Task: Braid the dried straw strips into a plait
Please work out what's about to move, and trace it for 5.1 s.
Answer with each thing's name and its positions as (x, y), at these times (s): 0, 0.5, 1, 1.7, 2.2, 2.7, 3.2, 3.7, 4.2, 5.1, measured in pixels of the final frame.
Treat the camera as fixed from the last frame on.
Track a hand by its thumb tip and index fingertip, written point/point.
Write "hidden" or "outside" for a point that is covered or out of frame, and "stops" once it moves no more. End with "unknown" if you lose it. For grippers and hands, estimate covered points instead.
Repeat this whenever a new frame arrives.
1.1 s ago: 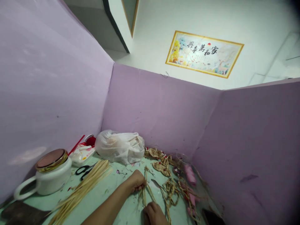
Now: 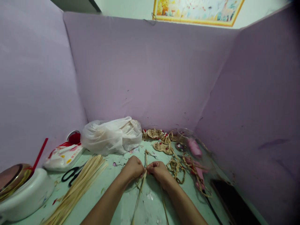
left hand: (143, 172)/(143, 174) (144, 166)/(145, 170) (151, 168)/(149, 172) (149, 166)/(150, 170) (147, 170)/(147, 171) (146, 170)/(144, 171) (146, 170)/(143, 171) (144, 172)/(142, 175) (147, 176)/(147, 179) (147, 173)/(146, 173)
right hand: (147, 169)/(148, 172) (149, 168)/(150, 170) (150, 169)/(149, 167) (150, 171)/(149, 171) (152, 170)/(150, 170) (150, 174)/(148, 177) (148, 170)/(147, 171) (148, 171)/(148, 171) (150, 173)/(149, 169) (151, 175)/(149, 175)

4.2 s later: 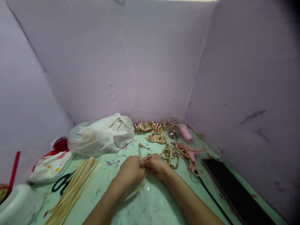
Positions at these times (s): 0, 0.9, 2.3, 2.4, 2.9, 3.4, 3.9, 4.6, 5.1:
braided straw plait: (141, 160) (141, 161) (140, 158) (140, 158) (140, 161) (141, 163) (140, 164) (140, 164) (138, 167)
right hand: (143, 166)/(143, 162) (145, 168)/(144, 168) (143, 166)/(143, 166) (144, 167)/(142, 166) (144, 167)/(141, 166) (145, 171)/(145, 173) (146, 162)/(144, 164) (142, 168)/(142, 171) (141, 169)/(143, 173)

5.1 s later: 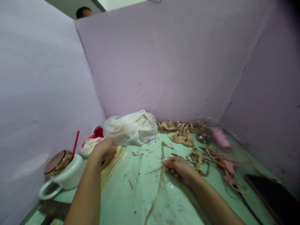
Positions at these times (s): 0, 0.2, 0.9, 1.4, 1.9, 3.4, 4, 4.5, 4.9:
dried straw strip: hidden (119, 162) (147, 173) (148, 176) (149, 182) hidden hidden hidden hidden
right hand: (165, 164)/(167, 169) (165, 164)/(168, 169) (166, 164)/(167, 167) (167, 164)/(167, 166) (167, 165)/(167, 165) (168, 166)/(167, 167) (172, 166)/(171, 168) (169, 170)/(168, 174) (167, 165)/(167, 168)

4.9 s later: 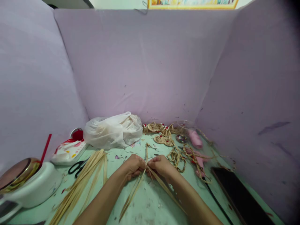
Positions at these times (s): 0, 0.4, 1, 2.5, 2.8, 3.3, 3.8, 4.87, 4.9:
left hand: (145, 168)/(144, 168) (146, 170)/(144, 170) (146, 170)/(143, 169) (152, 180)/(154, 176) (151, 178)/(151, 177) (147, 169)/(147, 171) (146, 169)/(144, 168) (143, 168)/(140, 168) (143, 169)/(140, 168)
right hand: (149, 166)/(148, 169) (148, 171)/(150, 175) (151, 177)/(155, 179) (149, 169)/(149, 168) (149, 169)/(148, 168) (147, 169)/(148, 170) (151, 172)/(150, 175) (148, 165)/(145, 167) (147, 165)/(144, 169)

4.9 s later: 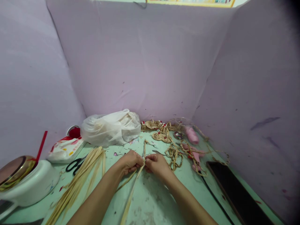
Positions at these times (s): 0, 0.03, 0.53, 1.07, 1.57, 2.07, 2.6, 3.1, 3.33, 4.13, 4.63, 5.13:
braided straw plait: (144, 160) (144, 160) (144, 159) (146, 155) (145, 161) (145, 162) (145, 163) (144, 163) (145, 162) (146, 164) stops
left hand: (142, 164)/(139, 164) (142, 164)/(140, 164) (142, 169)/(142, 170) (148, 167)/(146, 170) (145, 169)/(144, 169) (144, 168)/(145, 169) (144, 166)/(142, 169) (143, 168)/(143, 169) (141, 170)/(142, 172) (142, 159)/(141, 163) (147, 167)/(147, 170) (150, 171)/(145, 172)
right hand: (147, 161)/(144, 163) (146, 162)/(143, 165) (147, 167)/(147, 168) (148, 167)/(148, 167) (148, 168)/(146, 169) (149, 169)/(149, 173) (150, 166)/(149, 170) (147, 168)/(148, 169) (147, 168)/(148, 169) (148, 167)/(149, 168) (148, 169)/(149, 170) (151, 170)/(150, 171)

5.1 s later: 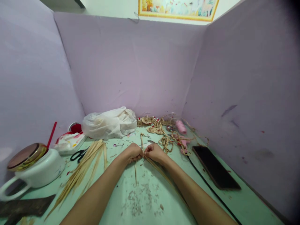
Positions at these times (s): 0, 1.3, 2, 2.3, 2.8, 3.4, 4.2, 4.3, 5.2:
dried straw strip: (105, 158) (105, 158) (106, 173) (102, 168) (121, 175) (123, 173) (126, 184) (126, 185) (143, 184)
left hand: (145, 155)/(141, 156) (142, 155)/(140, 156) (104, 148)/(104, 148) (115, 147)/(115, 148) (137, 156)/(137, 155) (138, 154)/(141, 155) (141, 155)/(141, 156) (141, 155)/(140, 156) unknown

